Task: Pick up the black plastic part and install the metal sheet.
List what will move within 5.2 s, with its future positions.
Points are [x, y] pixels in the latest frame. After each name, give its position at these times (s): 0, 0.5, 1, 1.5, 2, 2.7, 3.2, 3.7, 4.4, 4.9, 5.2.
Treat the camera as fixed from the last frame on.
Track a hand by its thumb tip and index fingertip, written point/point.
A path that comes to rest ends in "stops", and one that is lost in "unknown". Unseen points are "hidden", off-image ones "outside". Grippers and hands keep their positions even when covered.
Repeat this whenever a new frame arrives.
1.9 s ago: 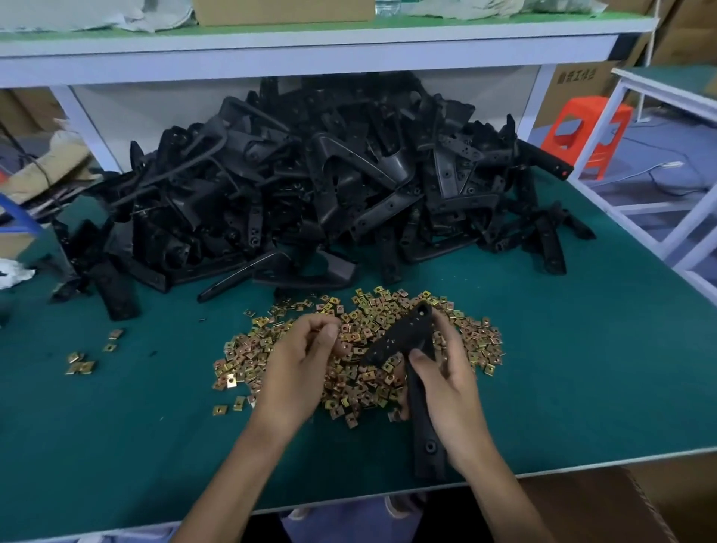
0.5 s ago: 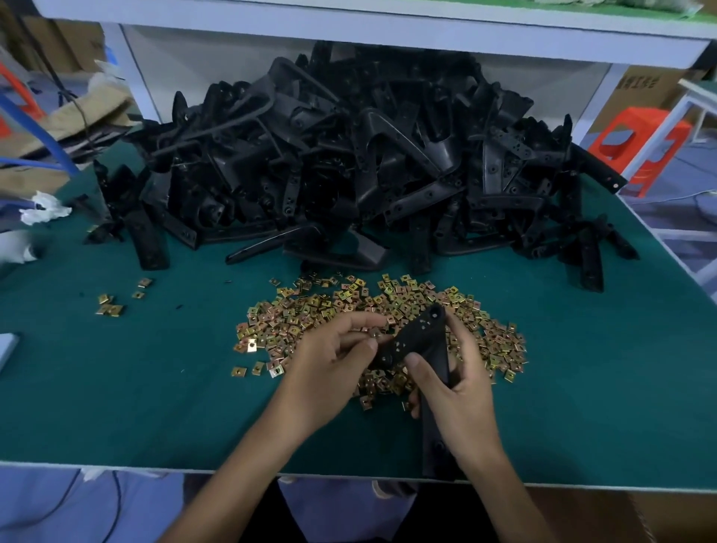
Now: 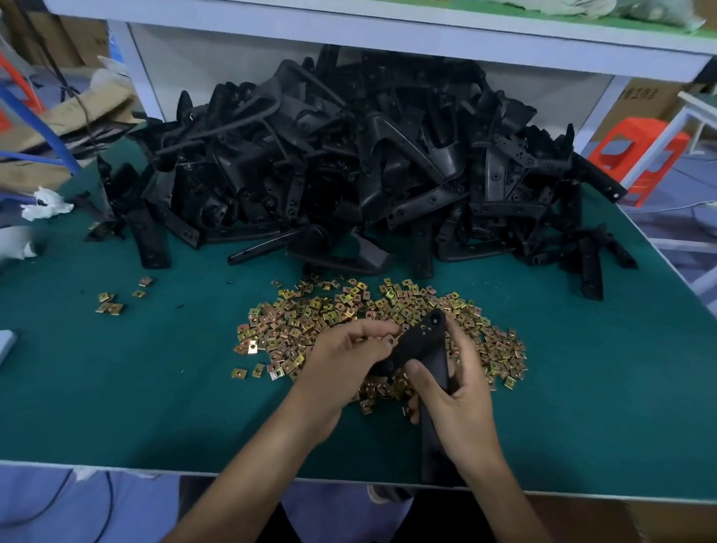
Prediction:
small brass metal clip: [391, 339] [389, 342] [397, 350] stops
small brass metal clip: hidden hidden hidden hidden hidden [343, 301] [355, 292] [397, 310] [416, 316] [416, 316] [424, 324]
left hand: [388, 340]/[404, 332] [409, 363]/[396, 328] [409, 363]/[403, 332] [411, 351]/[406, 339] [341, 334]/[333, 323] [337, 299]/[351, 297] [360, 307]/[370, 281] [399, 311]/[419, 302] [416, 315]/[427, 312] [415, 315]/[425, 315] [423, 322]/[432, 319]

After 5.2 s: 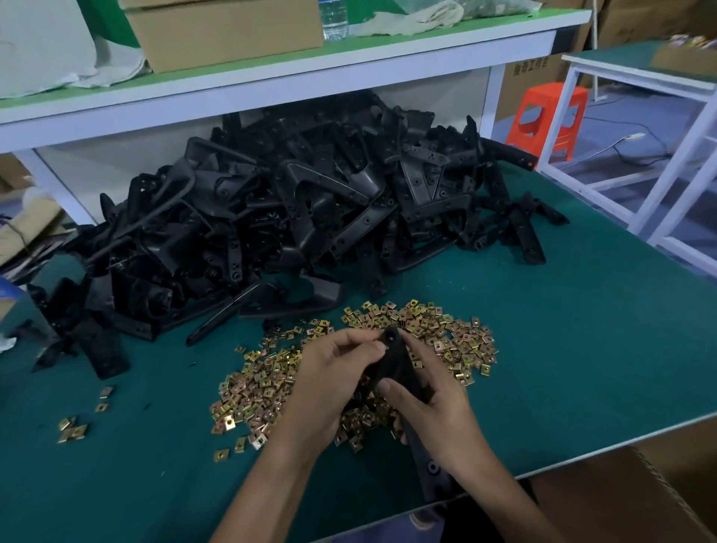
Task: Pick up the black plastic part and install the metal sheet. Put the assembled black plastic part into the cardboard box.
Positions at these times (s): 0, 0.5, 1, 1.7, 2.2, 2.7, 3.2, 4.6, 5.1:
black plastic angled part: [406, 395] [411, 394] [415, 392] [425, 366] outside hidden hidden hidden hidden
black plastic angled part: [313, 183] [313, 183] [313, 183] [313, 183] [313, 183] [313, 183] [313, 183] [444, 368] [405, 398]
small brass metal clip: [364, 376] [367, 373] [370, 371] [398, 329] outside hidden hidden hidden hidden
small brass metal clip: [381, 345] [384, 348] [395, 344] [437, 306] outside hidden hidden hidden hidden
left hand: [380, 342]/[386, 337] [396, 360]/[381, 348] [404, 361]/[394, 340] [414, 343]/[394, 320] [578, 408]/[543, 437] [538, 425]/[516, 440] [360, 392]/[362, 405] [318, 352]/[321, 352] [362, 335]/[360, 328]
right hand: [381, 380]/[399, 329] [389, 378]/[400, 331] [392, 373]/[410, 324] [414, 345]/[452, 301] outside outside [432, 271]/[428, 272] [419, 353]/[441, 304] [371, 383]/[398, 335]

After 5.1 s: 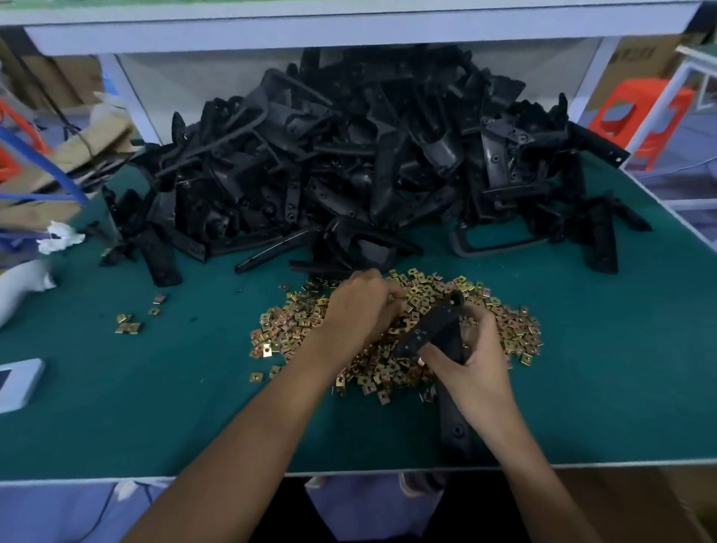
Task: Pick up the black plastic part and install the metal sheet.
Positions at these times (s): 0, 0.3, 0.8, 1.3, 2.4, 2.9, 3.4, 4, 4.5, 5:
small brass metal clip: hidden [387, 279] [386, 299] [394, 311] [407, 323] stops
small brass metal clip: hidden hidden hidden hidden hidden hidden hidden [395, 282] [423, 294] [427, 295]
left hand: [405, 299]/[404, 292] [393, 277]/[394, 276] [381, 303]/[395, 292] [386, 312]/[406, 301] [415, 327]/[414, 309] [391, 287]/[382, 321] [376, 284]/[373, 285] [394, 280]/[402, 279] [414, 290]/[434, 288] [419, 292]/[442, 290]

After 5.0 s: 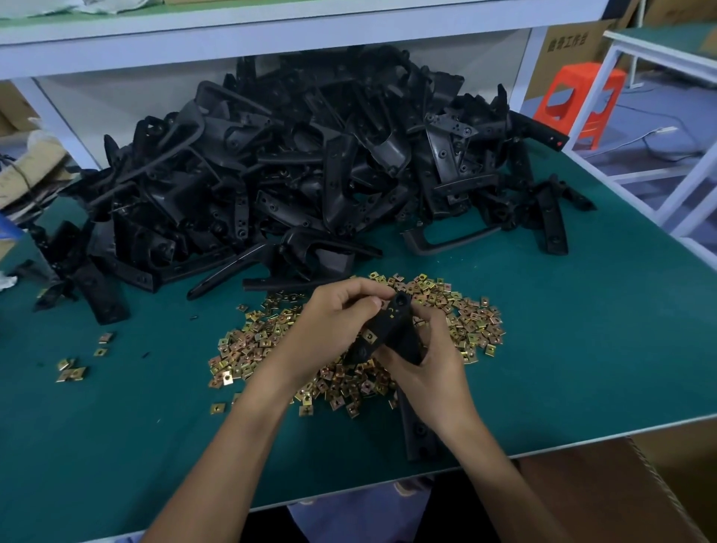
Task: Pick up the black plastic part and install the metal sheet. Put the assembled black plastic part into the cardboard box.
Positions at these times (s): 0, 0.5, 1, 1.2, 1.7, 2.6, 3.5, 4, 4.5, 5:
black plastic angled part: [409, 363] [411, 362] [412, 363] [413, 363] [412, 357] [485, 375] hidden hidden hidden hidden
black plastic angled part: [316, 274] [316, 274] [316, 274] [316, 274] [316, 274] [316, 274] [316, 274] [316, 274] [318, 227] [467, 340]
small brass metal clip: [369, 336] [369, 336] [372, 332] [374, 330] [377, 326] [469, 326] hidden hidden hidden hidden
small brass metal clip: [383, 300] [387, 303] [390, 311] [393, 311] [403, 303] [506, 314] hidden hidden hidden hidden
left hand: [375, 298]/[397, 294] [388, 298]/[386, 290] [404, 320]/[388, 317] [404, 322]/[392, 319] [392, 337]/[371, 324] [472, 342]/[458, 298] [541, 427]/[563, 410] [299, 286]/[289, 264] [292, 242]/[293, 241] [456, 402]/[444, 365]
right hand: [372, 346]/[402, 305] [374, 346]/[403, 309] [378, 351]/[402, 308] [379, 351]/[402, 309] [386, 340]/[420, 303] [464, 342]/[511, 318] outside [480, 351]/[475, 347] [439, 359]/[433, 348] [469, 299]/[452, 296]

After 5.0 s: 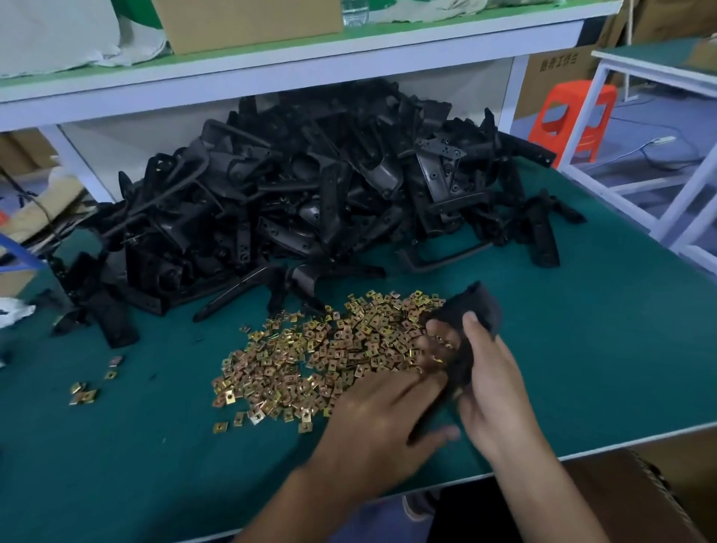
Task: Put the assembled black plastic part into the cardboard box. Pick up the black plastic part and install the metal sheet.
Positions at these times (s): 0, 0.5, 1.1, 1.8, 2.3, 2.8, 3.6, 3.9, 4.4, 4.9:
black plastic angled part: [457, 353] [481, 379] [442, 383] [439, 392] [438, 395] [428, 399] [431, 398] [425, 400] [436, 388] [434, 383]
small brass metal clip: hidden hidden [371, 314] [379, 339] [389, 353] [378, 362] [376, 362] [379, 372] [394, 356] [407, 349]
left hand: [449, 415]/[436, 378] [391, 327]/[393, 320] [362, 302]/[374, 314] [377, 342]/[386, 330] [388, 352]/[393, 344] [380, 367]/[383, 349] [375, 370]/[374, 352] [381, 377]/[381, 363] [407, 381]/[394, 357] [412, 364]/[405, 345]
right hand: [458, 313]/[444, 311] [492, 319]/[459, 332] [415, 358]/[440, 319] [404, 369]/[435, 320] [397, 374]/[428, 320] [387, 385]/[414, 317] [391, 380]/[416, 314] [383, 384]/[411, 316] [423, 354]/[440, 307] [431, 347]/[444, 306]

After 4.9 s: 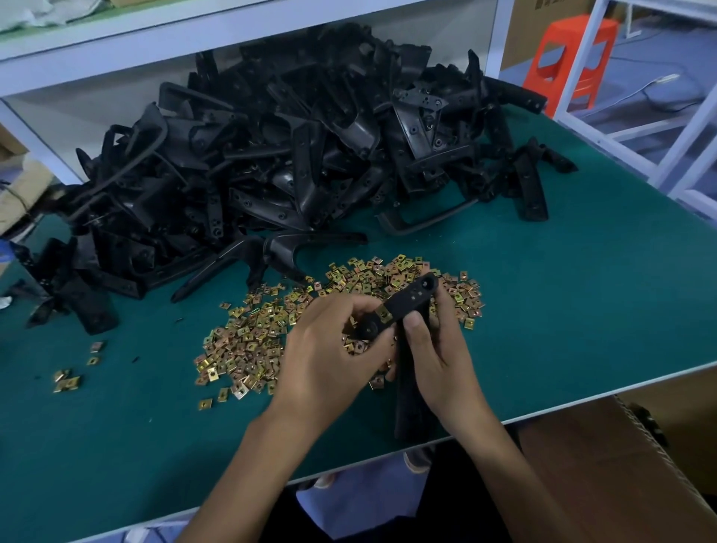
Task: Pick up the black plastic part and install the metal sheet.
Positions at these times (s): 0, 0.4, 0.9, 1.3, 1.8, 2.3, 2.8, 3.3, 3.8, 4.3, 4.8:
small brass metal clip: [383, 315] [381, 311] [376, 314] [376, 315] [374, 316] [375, 316] [367, 325] [367, 326] [365, 331] [371, 324] [377, 317]
small brass metal clip: hidden hidden hidden [354, 276] [327, 276] [340, 277] [381, 284] [385, 284] [382, 289] [398, 292] [404, 292]
left hand: [389, 330]/[380, 311] [327, 295]/[331, 295] [370, 296]/[364, 297] [353, 275]/[362, 272] [319, 281]/[332, 271] [338, 282]/[342, 279] [374, 283]/[386, 281] [377, 284]/[393, 281] [380, 291]/[385, 277] [403, 315]/[402, 282] [402, 320]/[401, 288]
right hand: [408, 311]/[422, 268] [408, 310]/[422, 275] [406, 312]/[424, 275] [404, 312]/[420, 275] [404, 313]/[421, 275] [403, 314]/[419, 274] [394, 317]/[406, 276] [397, 320]/[406, 277] [393, 320]/[403, 276] [403, 312]/[416, 273] [407, 311]/[414, 275]

